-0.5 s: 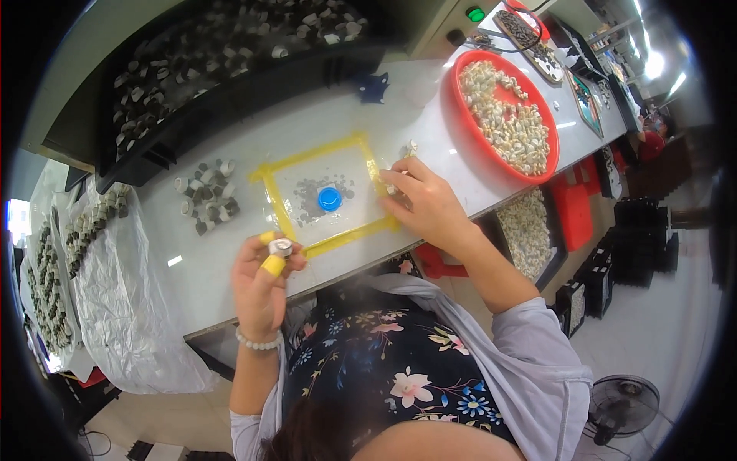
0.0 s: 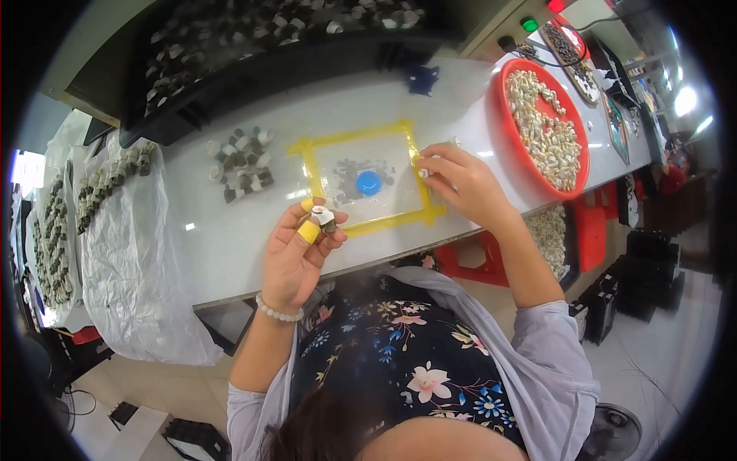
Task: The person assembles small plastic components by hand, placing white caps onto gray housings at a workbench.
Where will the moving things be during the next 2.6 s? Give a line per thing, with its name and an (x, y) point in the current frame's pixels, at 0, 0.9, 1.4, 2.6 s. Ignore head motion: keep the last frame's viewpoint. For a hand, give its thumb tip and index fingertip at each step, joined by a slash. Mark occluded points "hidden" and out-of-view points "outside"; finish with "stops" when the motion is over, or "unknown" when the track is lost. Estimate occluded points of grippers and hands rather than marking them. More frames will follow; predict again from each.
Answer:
gray and white plastic housing: (324, 219) (311, 226) (320, 224) (347, 219)
small white cap: (424, 173) (395, 170) (366, 182) (359, 209)
left hand: (307, 221)/(319, 200) (293, 220)/(308, 204) (320, 238)/(319, 205) (335, 232)/(335, 207)
right hand: (432, 178)/(422, 164) (408, 179)/(399, 165) (382, 188)/(369, 176) (375, 218)/(356, 200)

